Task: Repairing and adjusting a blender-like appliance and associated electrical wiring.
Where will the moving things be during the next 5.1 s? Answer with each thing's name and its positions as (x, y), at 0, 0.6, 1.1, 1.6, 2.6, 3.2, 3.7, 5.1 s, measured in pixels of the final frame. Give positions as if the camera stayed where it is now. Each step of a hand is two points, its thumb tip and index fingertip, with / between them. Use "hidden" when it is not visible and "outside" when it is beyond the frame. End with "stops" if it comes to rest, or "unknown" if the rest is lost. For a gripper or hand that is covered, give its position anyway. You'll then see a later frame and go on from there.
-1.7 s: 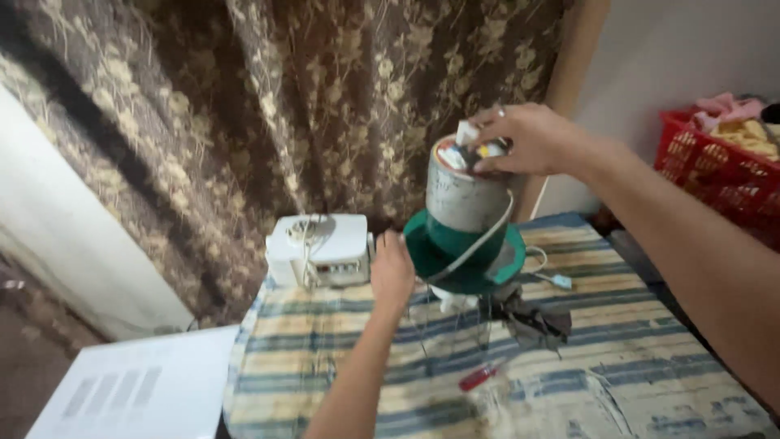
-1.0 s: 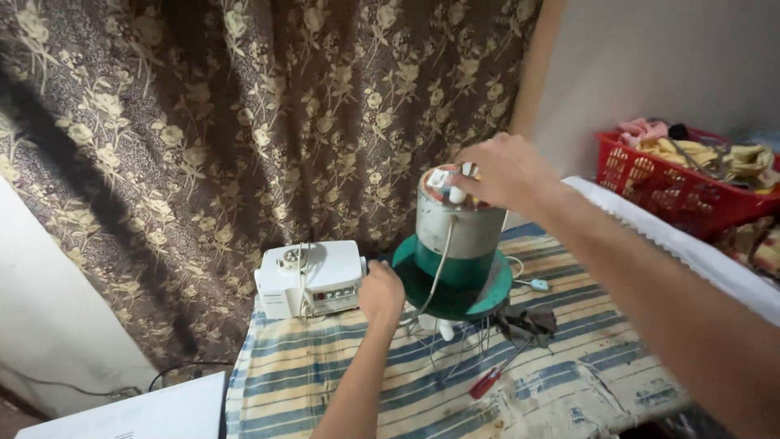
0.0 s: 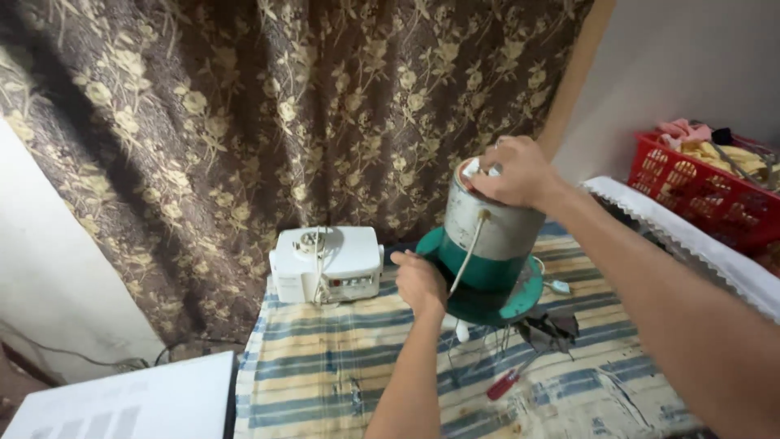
green and silver electric churner: (485, 244) (496, 239) (507, 241) (551, 235) stops
red-handled screwdriver: (512, 377) (512, 377) (512, 377) (542, 381) (672, 281) (694, 291) (685, 272) (758, 223)
left hand: (410, 250)/(406, 262) (416, 248)/(417, 256) (416, 239)/(411, 251) (422, 328)/(444, 339) (615, 241)/(603, 254) (604, 236)/(594, 231) (607, 234)/(608, 239) (581, 289)/(578, 308)
right hand: (472, 177)/(481, 167) (493, 190)/(493, 184) (595, 146)/(584, 149) (545, 366)/(573, 387) (694, 307)/(671, 312) (710, 306)/(694, 294) (704, 283)/(680, 284) (741, 249)/(744, 245)

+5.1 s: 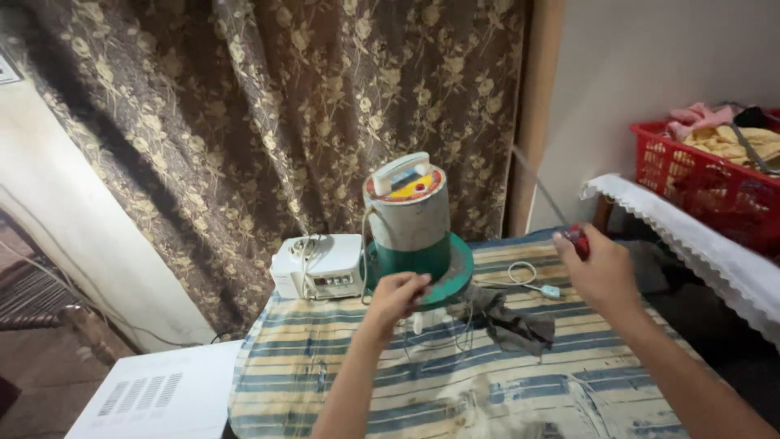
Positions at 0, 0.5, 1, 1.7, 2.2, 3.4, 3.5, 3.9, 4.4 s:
green and silver electric churner: (412, 232) (412, 239) (403, 245) (402, 237) (396, 240) stops
red-handled screwdriver: (557, 212) (395, 108) (322, 125) (275, 133) (253, 170) (266, 128) (264, 130) (252, 135) (259, 132)
left hand: (425, 276)/(424, 294) (372, 254)/(362, 277) (373, 247)/(370, 274) (372, 249)/(371, 273) (371, 254)/(367, 279) (364, 252)/(368, 280) (364, 252)/(369, 277) (367, 254)/(372, 281) (368, 262)/(370, 283)
right hand: (556, 238)/(571, 235) (368, 148)/(426, 136) (356, 176)/(396, 146) (352, 181)/(383, 152) (335, 182)/(341, 166) (351, 178)/(380, 154) (348, 179)/(375, 159) (348, 178)/(365, 150) (359, 180)/(367, 146)

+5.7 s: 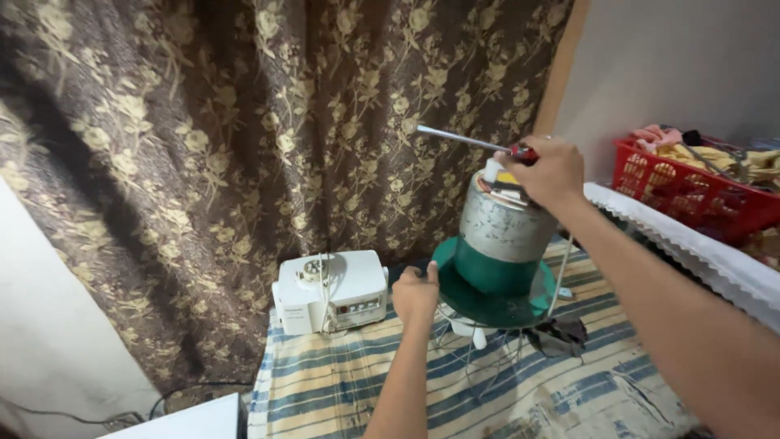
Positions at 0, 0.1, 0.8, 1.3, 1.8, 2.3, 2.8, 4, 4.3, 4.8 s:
red-handled screwdriver: (485, 144) (498, 126) (517, 121) (519, 123) (512, 123) (511, 123) (510, 129) (522, 145) (518, 152) (513, 160)
left hand: (434, 263)/(419, 273) (437, 262)/(427, 276) (440, 276)/(435, 292) (448, 285)/(441, 305) (439, 276)/(432, 291) (459, 285)/(447, 315) (460, 292)/(438, 310) (454, 277)/(436, 291) (434, 269)/(425, 288) (435, 264)/(418, 290)
right hand: (500, 157)/(521, 157) (501, 150)/(523, 157) (502, 151)/(507, 162) (503, 152)/(514, 163) (502, 151)/(513, 169) (502, 152)/(525, 173) (505, 150)/(527, 173) (529, 173)/(523, 176) (527, 178)/(518, 179) (530, 189)/(527, 185)

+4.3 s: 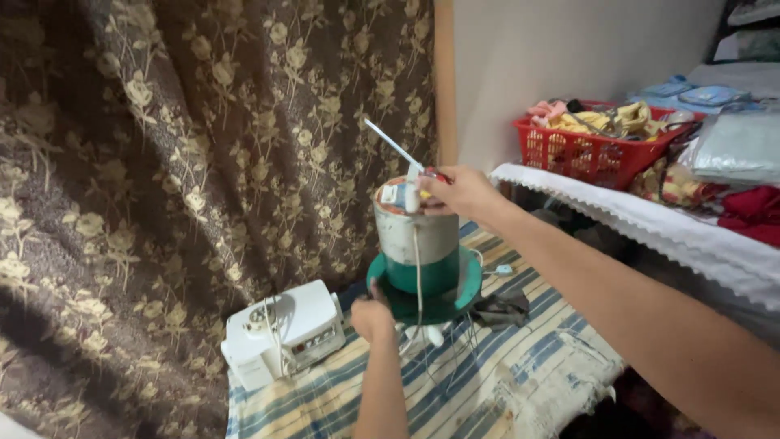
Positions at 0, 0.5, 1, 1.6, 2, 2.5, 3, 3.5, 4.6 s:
green and silver electric churner: (420, 254) (417, 250) (420, 252) (425, 267) (410, 265) (417, 257) (420, 263) (440, 263) (434, 268)
red-handled screwdriver: (409, 156) (399, 168) (407, 190) (392, 228) (475, 238) (489, 320) (501, 389) stops
right hand: (420, 181)/(417, 182) (421, 193)/(422, 187) (444, 212)/(437, 187) (447, 241)/(445, 215) (509, 240)/(510, 217) (522, 357)/(514, 342) (442, 210)/(441, 179) (415, 218)/(413, 209) (389, 201)/(402, 200)

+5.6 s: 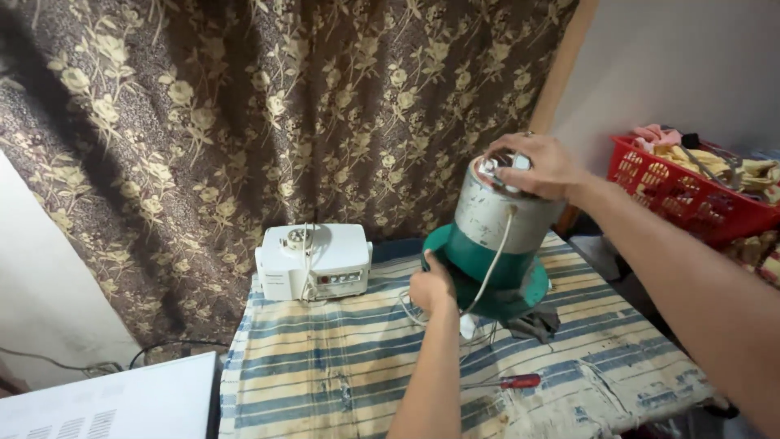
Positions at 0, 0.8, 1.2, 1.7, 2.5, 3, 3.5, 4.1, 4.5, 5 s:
left hand: (428, 249)/(430, 275) (433, 255)/(436, 280) (432, 254)/(434, 276) (433, 253)/(436, 278) (434, 249)/(435, 273) (437, 251)/(436, 275) (443, 253)/(437, 279) (445, 254)/(440, 283) (445, 249)/(447, 278) (445, 253)/(438, 278)
right hand: (499, 172)/(490, 149) (510, 161)/(490, 151) (507, 166)/(487, 153) (505, 159)/(487, 153) (516, 145)/(495, 147) (510, 153)/(492, 149) (519, 162)/(511, 136) (522, 165)/(511, 146) stops

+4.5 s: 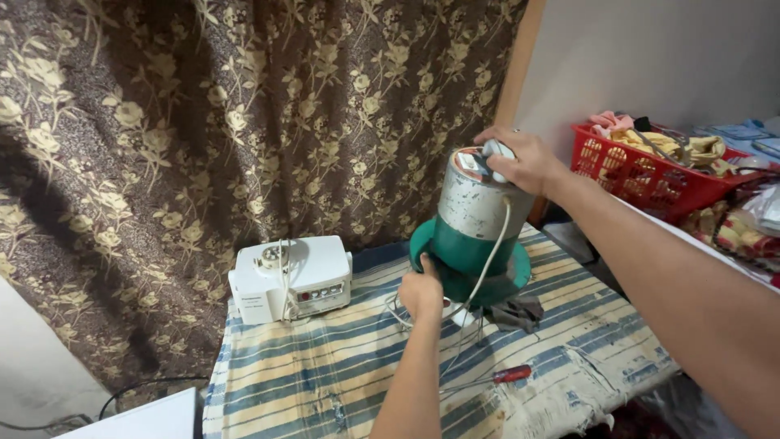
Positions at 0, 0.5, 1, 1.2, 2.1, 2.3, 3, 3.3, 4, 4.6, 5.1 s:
left hand: (425, 252)/(430, 282) (426, 257)/(421, 283) (394, 269)/(382, 272) (405, 274)/(403, 274) (465, 248)/(457, 256) (467, 252)/(461, 251) (475, 247)/(472, 242) (476, 247)/(472, 244) (477, 247)/(475, 243) (481, 243)/(475, 248) (477, 249)/(473, 241)

